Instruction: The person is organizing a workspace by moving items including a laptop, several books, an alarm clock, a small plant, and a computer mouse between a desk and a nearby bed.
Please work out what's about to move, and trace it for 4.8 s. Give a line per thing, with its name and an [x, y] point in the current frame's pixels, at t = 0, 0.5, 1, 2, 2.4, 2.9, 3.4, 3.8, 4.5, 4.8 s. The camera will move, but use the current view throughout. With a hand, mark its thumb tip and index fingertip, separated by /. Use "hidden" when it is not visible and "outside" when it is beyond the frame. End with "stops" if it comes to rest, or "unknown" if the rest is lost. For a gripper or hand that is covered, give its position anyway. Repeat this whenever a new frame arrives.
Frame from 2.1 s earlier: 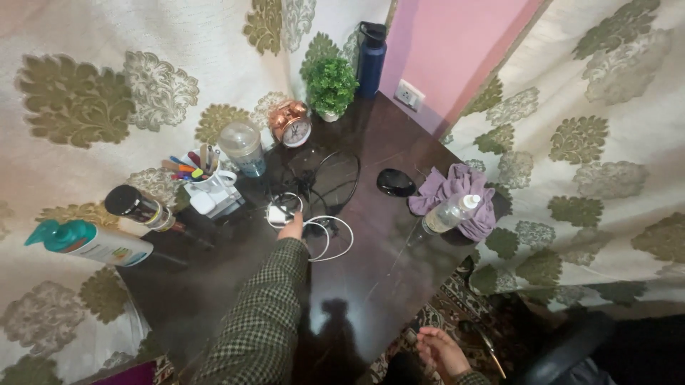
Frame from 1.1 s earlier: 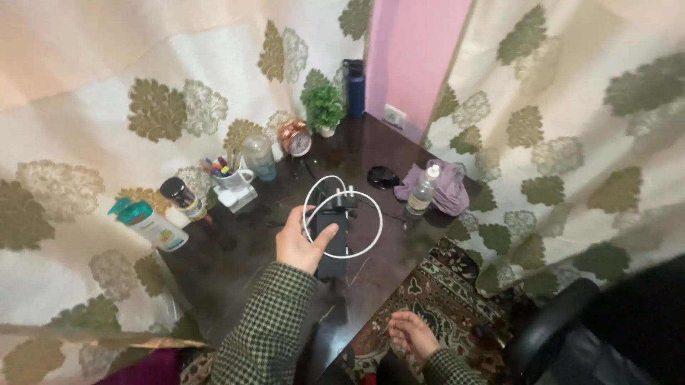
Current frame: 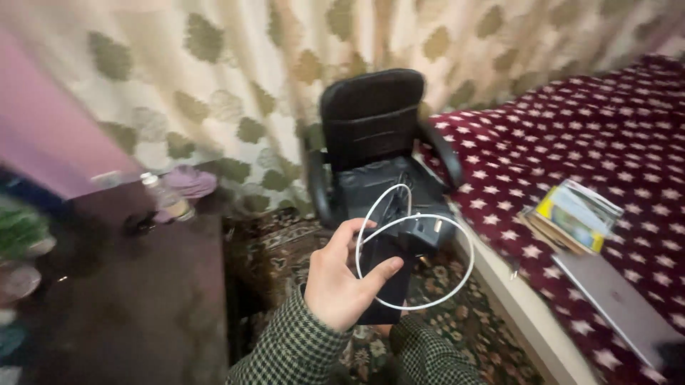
bundle of chargers and cables with black device: [396, 251] outside outside outside outside outside outside outside outside hidden
left hand: [398, 264]/[376, 232] [678, 367]/[655, 322] outside outside outside outside outside outside outside/[610, 365] outside
right hand: [390, 282]/[376, 282] [580, 349]/[570, 339] outside outside outside outside outside outside outside/[648, 381] outside

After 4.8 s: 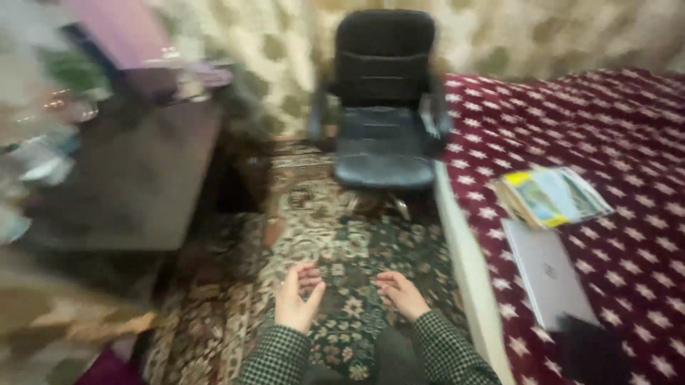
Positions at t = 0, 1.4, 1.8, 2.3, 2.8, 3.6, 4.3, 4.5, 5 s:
white lotion bottle with teal pump: [9, 222] [9, 222] [9, 222] [9, 222] [9, 222] [18, 192] [175, 148] [216, 150] [302, 154]
left hand: [322, 282]/[313, 267] outside outside outside outside outside [110, 120]/[135, 118] [157, 116]/[181, 116] [264, 118]/[283, 122]
right hand: [384, 286]/[379, 280] [99, 188]/[98, 194] [5, 176]/[2, 178] [30, 174]/[15, 158] outside outside [142, 105]/[148, 107] [190, 106]/[195, 108] [288, 117]/[294, 118]

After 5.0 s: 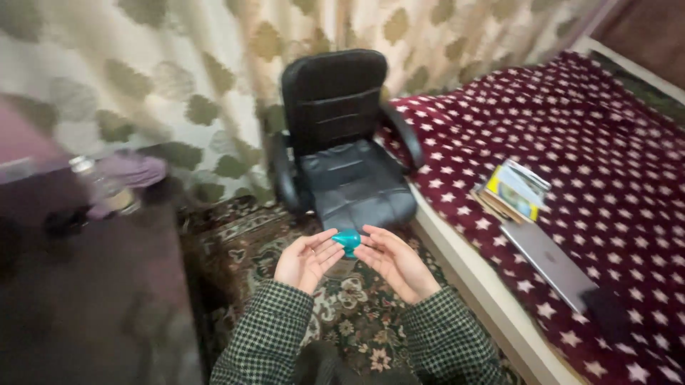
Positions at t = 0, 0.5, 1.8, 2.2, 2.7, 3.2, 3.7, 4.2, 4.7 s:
white lotion bottle with teal pump: [346, 252] [431, 219] [503, 150] [498, 127] [465, 145] stops
left hand: [315, 238]/[333, 232] [415, 186]/[430, 193] [505, 119]/[509, 127] [500, 104]/[502, 113] [439, 146]/[440, 151] [448, 117]/[448, 117] [431, 151]/[430, 148] [345, 236]/[342, 233] outside/[198, 378]
right hand: [374, 236]/[364, 229] [457, 194]/[451, 192] [542, 123]/[531, 123] [527, 101]/[522, 102] [483, 135]/[477, 137] [526, 118]/[521, 121] [512, 136]/[506, 133] [408, 173]/[399, 172] [268, 256]/[258, 259]

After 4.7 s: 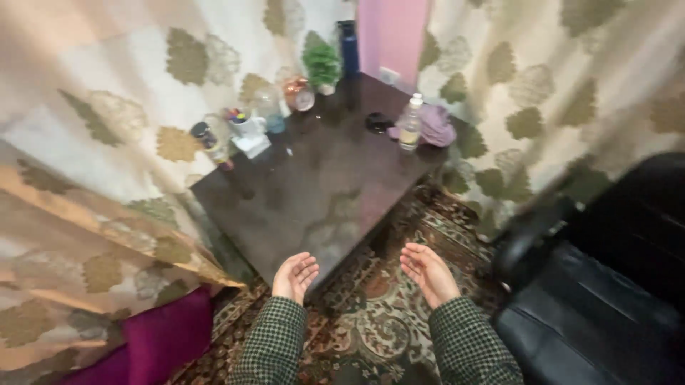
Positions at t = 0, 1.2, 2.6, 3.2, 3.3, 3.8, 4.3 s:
clear jar of colored pencils with black lid: [212, 145] [212, 145] [249, 136] [291, 139] [308, 143] [429, 220] [566, 351]
left hand: [296, 259]/[307, 255] [227, 151]/[191, 152] [209, 103]/[194, 93] [262, 95]/[264, 89] [281, 98]/[283, 93] [449, 218]/[436, 196] [592, 376]/[580, 369]
right hand: [413, 254]/[407, 247] [316, 165]/[313, 158] [293, 154]/[293, 151] [316, 172]/[319, 174] [331, 181]/[334, 182] [424, 279]/[440, 270] outside

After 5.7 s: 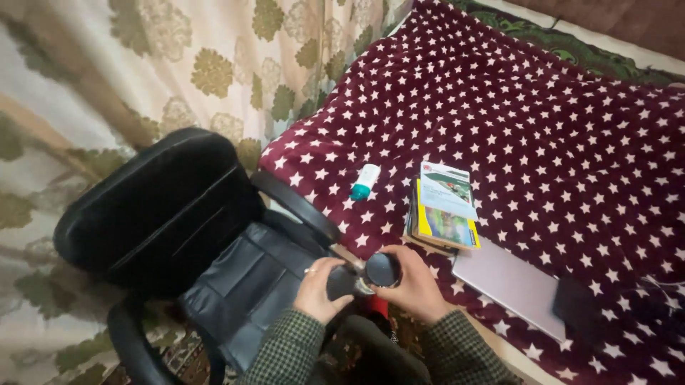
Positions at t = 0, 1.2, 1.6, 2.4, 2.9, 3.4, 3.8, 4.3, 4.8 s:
clear jar of colored pencils with black lid: [380, 272] [381, 183] stops
left hand: [350, 299]/[344, 265] [333, 238]/[329, 236] [305, 238]/[300, 235] outside outside outside outside outside outside
right hand: [370, 287]/[379, 256] [388, 212]/[375, 196] [360, 218]/[355, 210] outside outside outside outside outside outside

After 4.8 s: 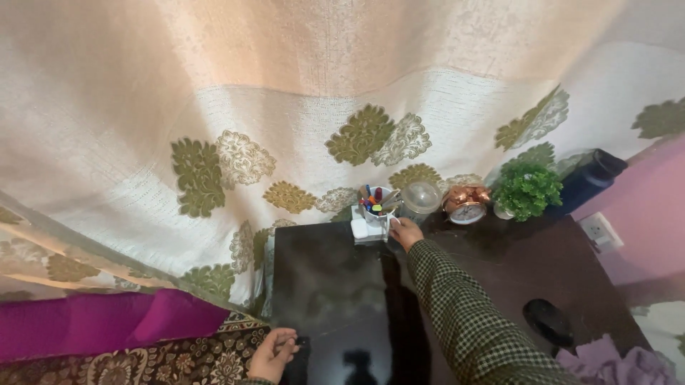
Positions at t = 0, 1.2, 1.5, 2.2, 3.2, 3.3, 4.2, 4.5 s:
white mug filled with pens: [377, 206] [435, 346] outside outside hidden hidden hidden hidden
left hand: [290, 337]/[294, 333] [370, 325]/[395, 317] [406, 381]/[435, 379] outside outside unknown
right hand: [393, 218]/[389, 221] [459, 378]/[446, 370] outside outside unknown

